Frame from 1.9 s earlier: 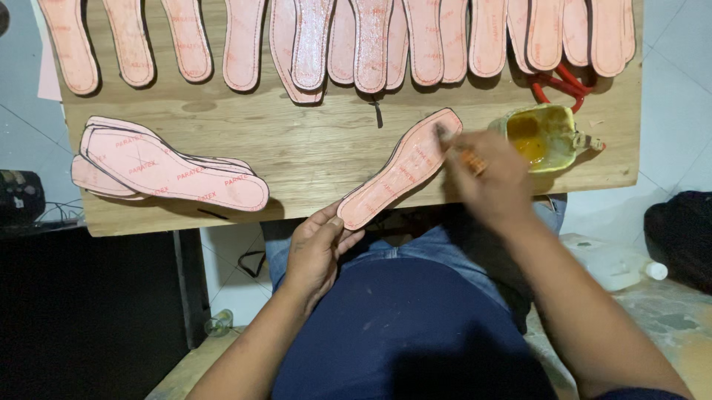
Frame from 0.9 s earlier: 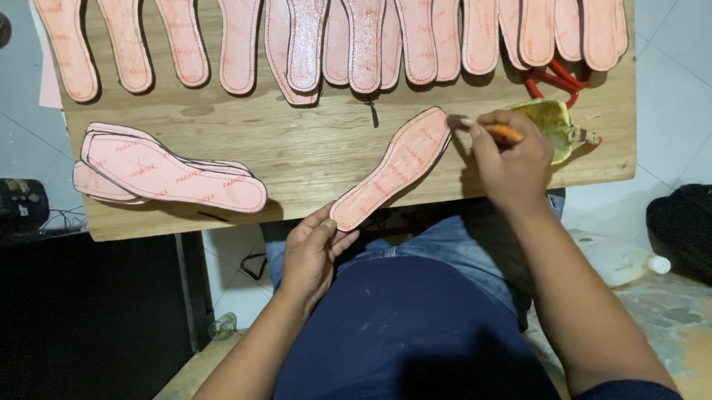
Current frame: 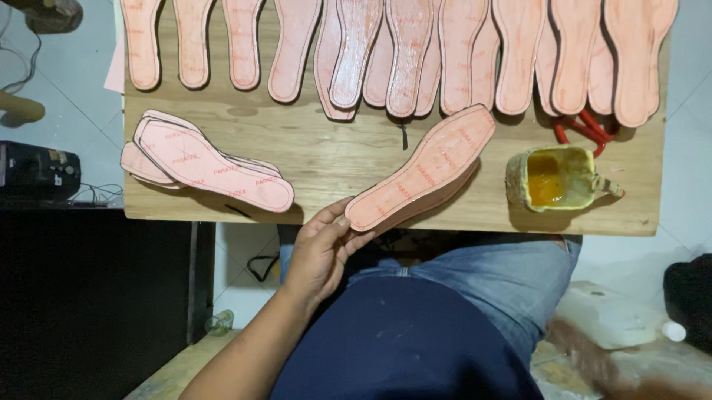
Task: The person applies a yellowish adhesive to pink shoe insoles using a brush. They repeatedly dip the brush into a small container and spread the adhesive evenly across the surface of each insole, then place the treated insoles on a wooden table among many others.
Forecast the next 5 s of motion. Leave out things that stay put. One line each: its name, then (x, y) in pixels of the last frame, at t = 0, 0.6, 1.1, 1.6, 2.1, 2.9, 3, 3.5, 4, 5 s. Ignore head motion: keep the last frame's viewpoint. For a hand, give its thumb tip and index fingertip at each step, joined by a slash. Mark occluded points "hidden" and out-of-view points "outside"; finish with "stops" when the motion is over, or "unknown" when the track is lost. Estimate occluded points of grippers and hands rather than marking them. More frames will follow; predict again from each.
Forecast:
orange-handled glue brush: hidden hidden (596, 311) (577, 181) (577, 217) (475, 173) (490, 168) (492, 189) (503, 223) (605, 214)
pink insole: (423, 170) (295, 36) (303, 28) (318, 41) stops
pink insole: (437, 197) (437, 197) (437, 197) (450, 186) (436, 198) (412, 212) (414, 211) (414, 206) (421, 207) (465, 204)
left hand: (345, 216)/(355, 201) (284, 97)/(273, 80) (288, 93)/(280, 75) (398, 230)/(385, 185) (382, 253)/(372, 210) (366, 253)/(364, 230) (366, 252)/(366, 229) (365, 250)/(366, 229) (368, 249)/(373, 227) (390, 225)/(422, 165)

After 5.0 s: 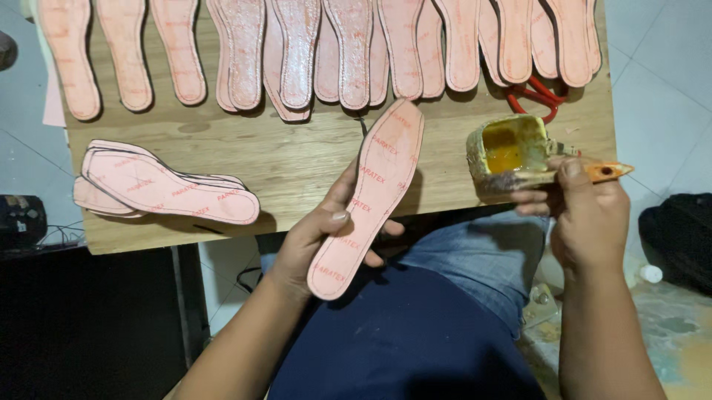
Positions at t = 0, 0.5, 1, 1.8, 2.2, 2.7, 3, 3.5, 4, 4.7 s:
orange-handled glue brush: (556, 177) (488, 153) (503, 157) (438, 212) (483, 153) (451, 190) (445, 197) (440, 223) (441, 205) (442, 216)
pink insole: (370, 198) (390, 233) (383, 225) (372, 210) (368, 217) (361, 218) (358, 213) (354, 200) (358, 202) (358, 188)
left hand: (344, 223)/(373, 156) (366, 262)/(385, 171) (371, 265)/(382, 172) (367, 235)/(366, 159) (355, 240)/(369, 162) (353, 229)/(367, 163) (350, 214)/(362, 156) (348, 202)/(353, 150) (344, 191)/(358, 146) (346, 191)/(357, 138)
right hand: (566, 159)/(556, 162) (486, 152)/(490, 138) (482, 161)/(499, 148) (420, 215)/(437, 197) (462, 160)/(476, 143) (432, 201)/(439, 182) (428, 206)/(433, 187) (416, 234)/(426, 212) (421, 214)/(425, 196) (422, 223)/(430, 205)

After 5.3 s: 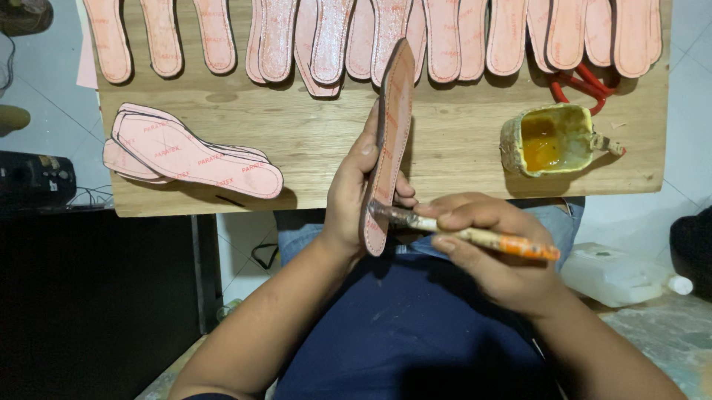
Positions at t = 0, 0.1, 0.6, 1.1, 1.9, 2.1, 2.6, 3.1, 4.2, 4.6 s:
orange-handled glue brush: (465, 232) (464, 245) (450, 256) (474, 246) (629, 146) (596, 174) (503, 146) (503, 150) (439, 227) (420, 263)
pink insole: (388, 148) (386, 146) (375, 137) (366, 126) (348, 172) (358, 174) (380, 188) (384, 184) (362, 156) (358, 149)
left hand: (368, 150)/(382, 105) (367, 147)/(382, 105) (355, 137)/(376, 99) (340, 134)/(370, 95) (313, 141)/(373, 108) (332, 157)/(382, 112) (359, 182)/(395, 138) (363, 182)/(395, 142) (344, 140)/(366, 103) (342, 128)/(360, 90)
right hand: (445, 241)/(450, 223) (444, 252)/(449, 234) (433, 265)/(436, 250) (456, 255)/(460, 241) (612, 155)/(624, 144) (593, 165)/(586, 161) (477, 152)/(493, 133) (474, 156)/(488, 139) (425, 242)/(423, 223) (402, 268)/(402, 249)

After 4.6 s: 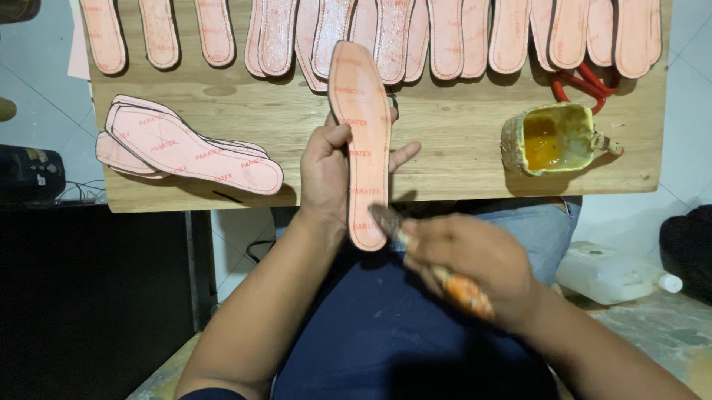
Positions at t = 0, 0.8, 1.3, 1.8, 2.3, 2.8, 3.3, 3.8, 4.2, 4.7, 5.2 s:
orange-handled glue brush: (429, 261) (456, 208) (493, 135) (517, 160) (521, 153) (570, 155) (540, 168) (556, 193) (632, 200) (670, 210) (541, 165)
pink insole: (364, 144) (386, 164) (379, 197) (374, 202) (369, 222) (351, 238) (362, 215) (352, 200) (356, 201) (386, 92) outside
left hand: (349, 123)/(367, 85) (373, 149)/(397, 103) (365, 182)/(402, 140) (358, 192)/(401, 143) (349, 208)/(403, 152) (327, 223)/(394, 171) (343, 170)/(393, 169) (314, 249)/(338, 214) (307, 268)/(328, 225) (379, 212)/(368, 139) (525, 160)/(473, 44)
right hand: (411, 266)/(412, 247) (437, 219)/(442, 203) (461, 150)/(471, 137) (490, 162)/(508, 145) (503, 170)/(514, 163) (557, 177)/(571, 166) (530, 183)/(543, 163) (546, 202)/(555, 186) (623, 201)/(630, 191) (691, 188)/(668, 183) (520, 154)/(494, 131)

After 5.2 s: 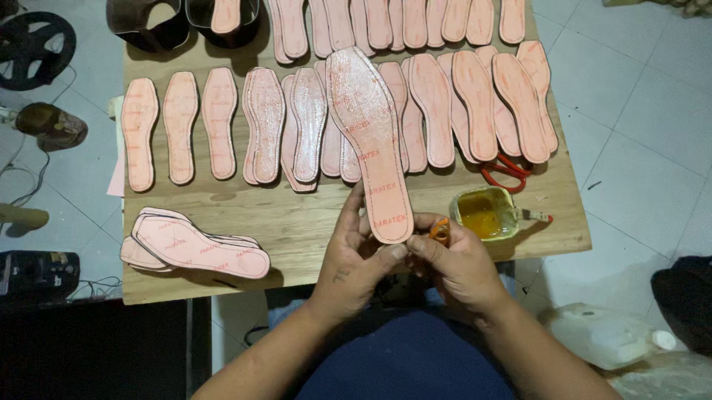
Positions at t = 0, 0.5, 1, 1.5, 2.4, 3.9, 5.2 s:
orange-handled glue brush: (436, 244) (464, 170) (514, 21) (512, 23) (441, 212) (454, 246) (511, 223)
pink insole: (370, 142) (417, 74) outside outside hidden (474, 37) hidden
stack of pink insoles: (200, 247) (200, 247) (200, 247) (200, 247) (202, 249) (205, 228) (331, 253)
left hand: (399, 247)/(370, 178) (375, 254)/(363, 200) (326, 259)/(314, 241) (318, 270)/(309, 260) (195, 270)/(183, 275) (190, 207)/(111, 215) (325, 280)/(328, 236)
right hand: (417, 239)/(406, 223) (458, 144)/(450, 137) outside outside (479, 175)/(442, 192) (467, 234)/(455, 229) (508, 223)/(507, 213)

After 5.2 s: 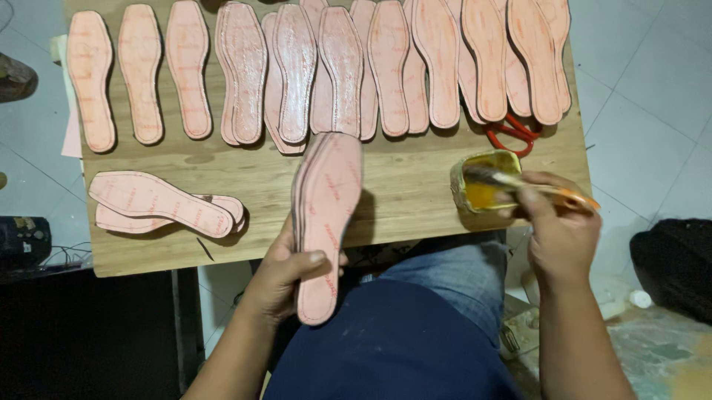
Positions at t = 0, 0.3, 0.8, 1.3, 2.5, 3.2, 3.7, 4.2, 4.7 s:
orange-handled glue brush: (531, 189) (514, 189) (445, 201) (472, 181) (532, 190) (444, 151) (383, 170) (408, 177) (423, 207)
stack of pink insoles: (325, 222) (350, 227) (355, 228) (345, 225) (383, 188) (372, 190) (361, 196) (365, 191) (366, 188)
left hand: (320, 254)/(322, 203) (339, 265)/(341, 198) (344, 271)/(345, 195) (327, 261)/(343, 204) (356, 234)/(332, 193) (338, 241)/(319, 210) (337, 245)/(315, 210) (330, 246)/(310, 213) (328, 245)/(308, 216)
right hand: (528, 189)/(526, 178) (509, 191)/(511, 175) (420, 197)/(430, 180) (447, 179)/(454, 165) (522, 192)/(533, 186) (434, 146)/(450, 144) (385, 167)/(393, 161) (412, 173)/(416, 167) (417, 206)/(421, 199)

